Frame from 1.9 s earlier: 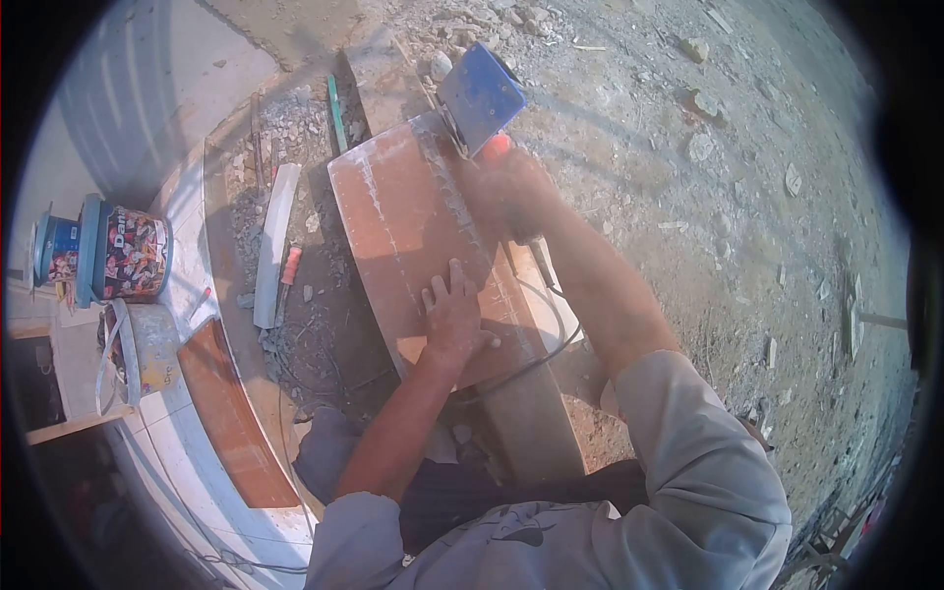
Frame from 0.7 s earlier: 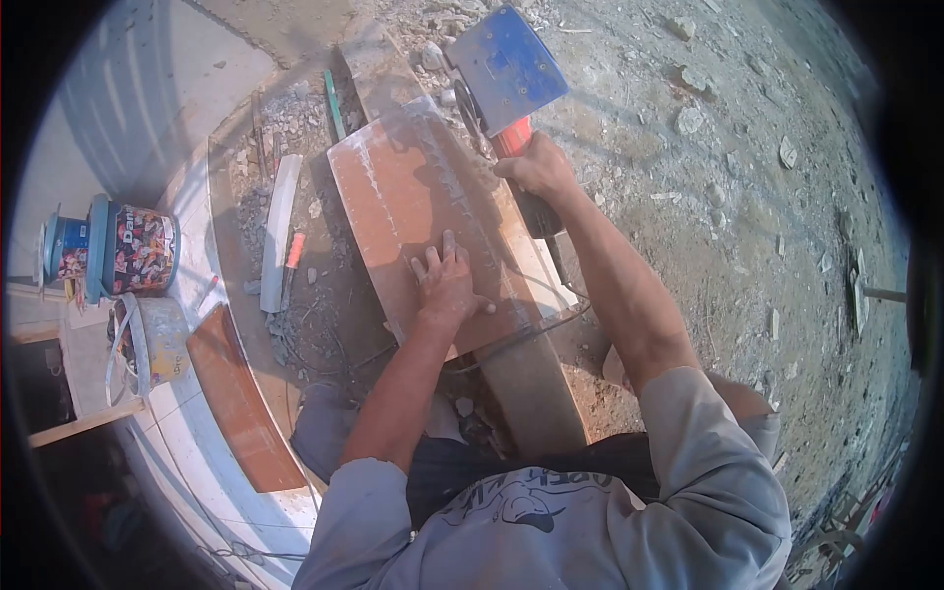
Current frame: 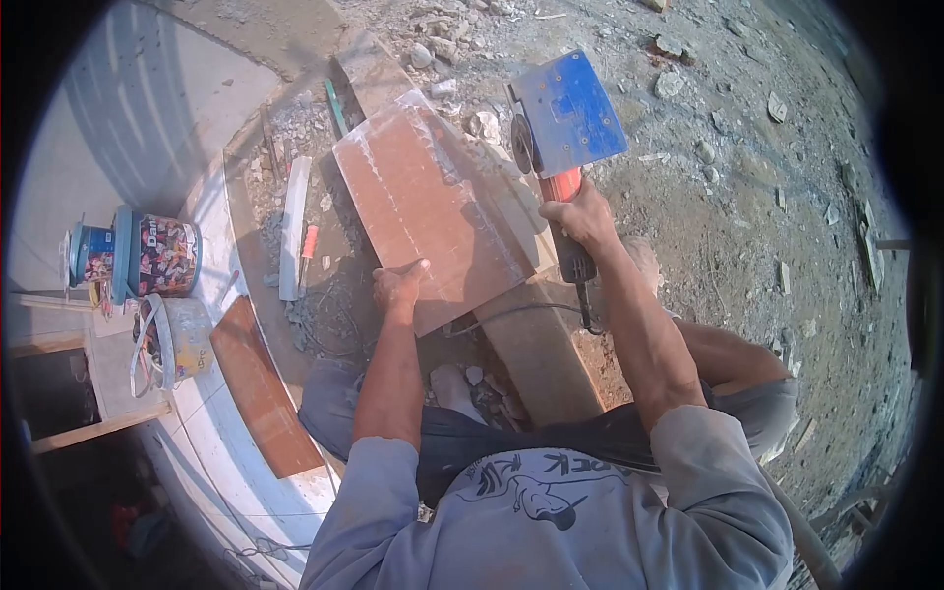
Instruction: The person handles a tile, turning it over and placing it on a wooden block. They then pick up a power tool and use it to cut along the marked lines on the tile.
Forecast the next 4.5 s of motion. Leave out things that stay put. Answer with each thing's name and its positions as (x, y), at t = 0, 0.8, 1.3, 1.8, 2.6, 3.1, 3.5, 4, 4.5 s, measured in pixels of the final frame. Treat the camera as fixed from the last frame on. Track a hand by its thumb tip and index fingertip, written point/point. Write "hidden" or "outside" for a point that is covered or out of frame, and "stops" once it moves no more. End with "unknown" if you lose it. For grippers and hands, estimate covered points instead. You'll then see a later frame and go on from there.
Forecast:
reddish-brown tile with white marks: (428, 214) (420, 211) (387, 230) (268, 313) (258, 383) (265, 378) (266, 375) (262, 389) (262, 389)
white tile with tan stripes: (519, 218) (519, 218) (519, 218) (519, 218) (519, 218) (519, 218) (519, 218) (519, 218) (457, 208)
angle grinder with blue guard: (561, 170) (552, 168) (541, 159) (504, 161) (494, 168) (492, 181) (507, 182) (560, 209) (595, 252)
left hand: (424, 264)/(382, 274) (377, 239)/(375, 258) (344, 250)/(354, 270) (238, 336)/(245, 352) (234, 412)/(250, 430) (240, 410)/(254, 427) (245, 409)/(251, 426) (288, 247)/(292, 260) (451, 264)/(450, 263)
right hand: (548, 211)/(576, 197) (538, 197)/(558, 190) (531, 191)/(543, 176) (493, 194)/(507, 188) (490, 199)/(501, 193) (486, 211)/(503, 201) (497, 220)/(514, 210) (550, 249)/(566, 229) (591, 291)/(618, 254)

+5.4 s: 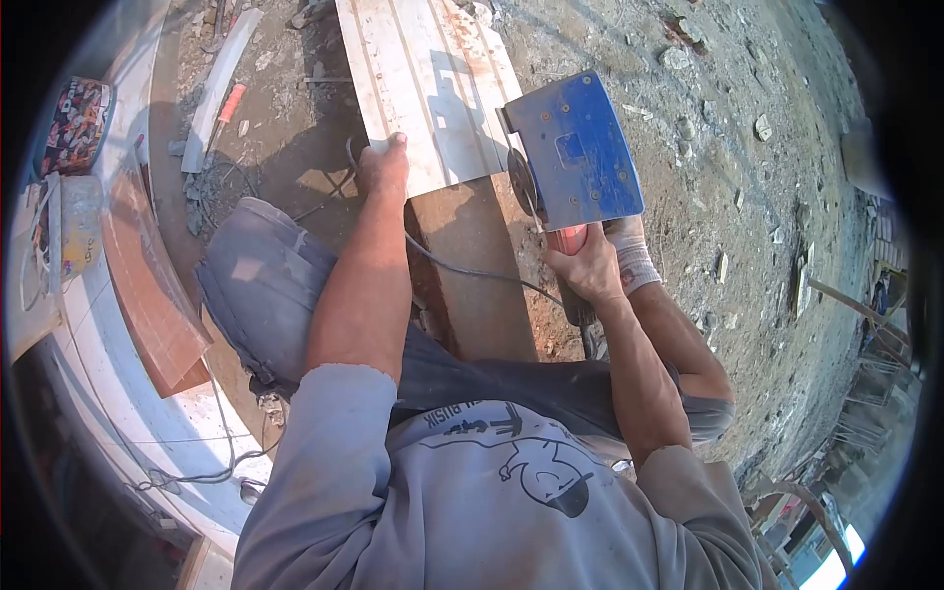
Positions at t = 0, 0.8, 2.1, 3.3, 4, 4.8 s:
angle grinder with blue guard: hidden (556, 221) (551, 211) (549, 195) (546, 186) (546, 179)

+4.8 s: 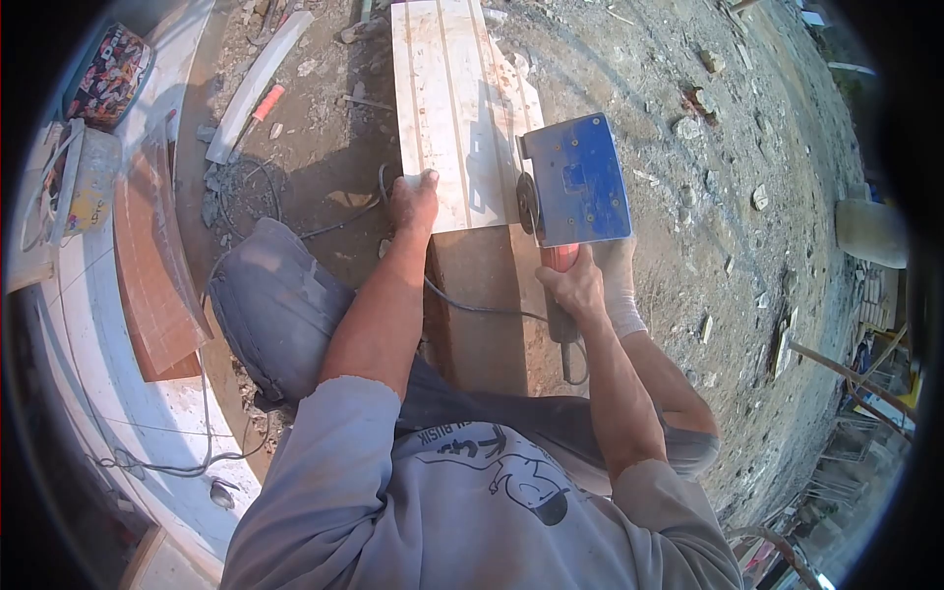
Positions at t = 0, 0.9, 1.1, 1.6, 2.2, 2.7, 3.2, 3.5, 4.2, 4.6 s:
angle grinder with blue guard: (561, 236) (560, 238) (560, 234) (559, 231) (559, 224) (558, 220) (558, 216) (558, 214) (559, 208) (558, 204)

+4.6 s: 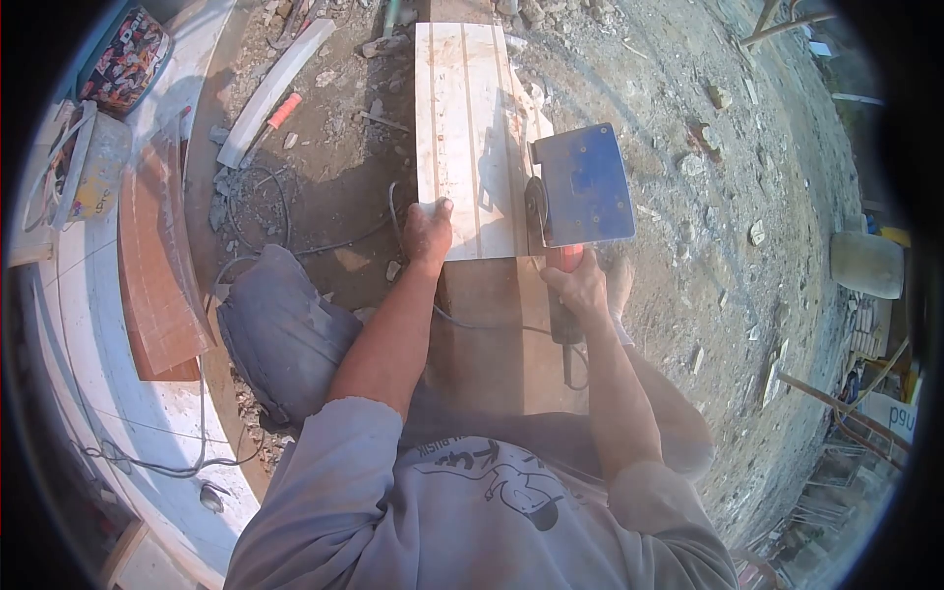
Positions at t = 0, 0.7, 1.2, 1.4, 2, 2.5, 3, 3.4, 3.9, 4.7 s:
angle grinder with blue guard: (566, 240) (566, 239) (568, 234) (567, 231) (567, 224) (566, 219) (566, 216) (565, 212) (565, 207) (563, 203)
right hand: (547, 273)/(578, 257) (548, 272)/(578, 257) (547, 265)/(577, 250) (547, 262)/(578, 247) (547, 257)/(574, 240) (546, 250)/(575, 240) (548, 250)/(576, 237) (544, 245)/(574, 233) (545, 239)/(575, 228) (545, 237)/(572, 228)

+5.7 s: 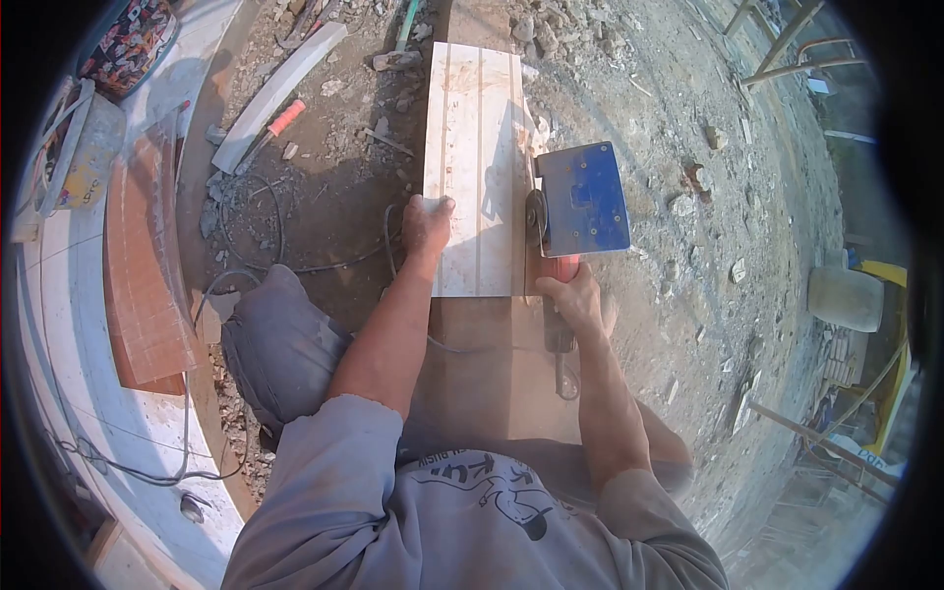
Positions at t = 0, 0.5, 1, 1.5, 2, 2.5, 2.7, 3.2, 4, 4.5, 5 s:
angle grinder with blue guard: (562, 251) (565, 241) (564, 240) (565, 236) (565, 234) (566, 226) stops
left hand: (451, 203)/(428, 203) (450, 202)/(431, 203) (451, 202)/(433, 204) (450, 202)/(433, 203) (450, 202)/(432, 205) (450, 202)/(431, 206) (451, 202)/(431, 206) (451, 201)/(431, 206) (451, 191)/(432, 196) (451, 169)/(435, 174) (451, 170)/(436, 175)
right hand: (544, 285)/(569, 273) (545, 273)/(573, 264) (546, 271)/(572, 262) (545, 269)/(571, 259) (546, 265)/(569, 258) (546, 258)/(570, 250) (547, 256)/(572, 248) (546, 258)/(569, 249) (544, 254)/(570, 247) stops

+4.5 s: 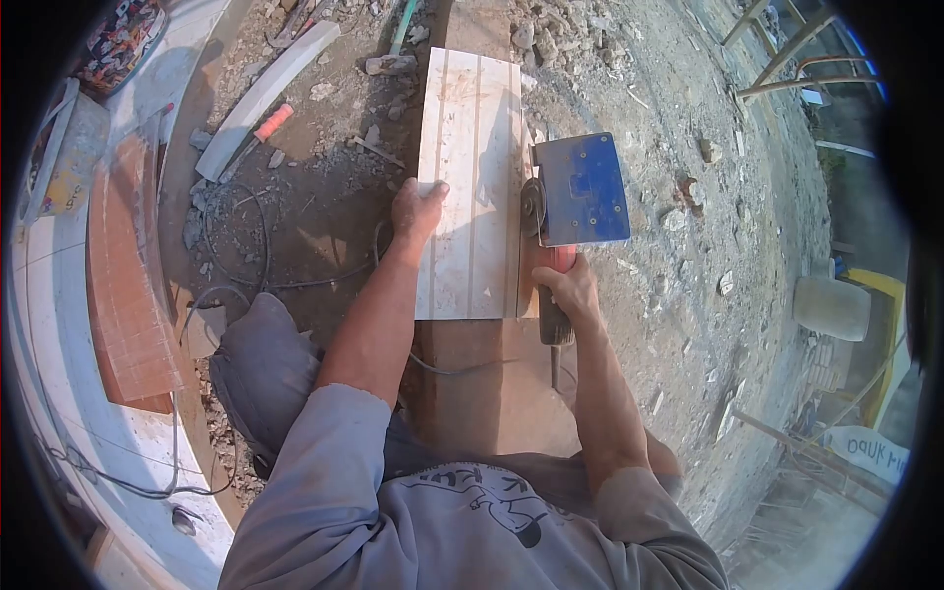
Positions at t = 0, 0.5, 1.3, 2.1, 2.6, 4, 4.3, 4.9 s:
angle grinder with blue guard: (561, 242) (558, 242) (559, 238) (560, 233) (559, 231) (562, 214) stops
right hand: (541, 273)/(564, 263) (538, 274)/(563, 264) (538, 268)/(563, 262) (540, 262)/(562, 253) (539, 261)/(563, 252) (543, 246)/(564, 239) stops

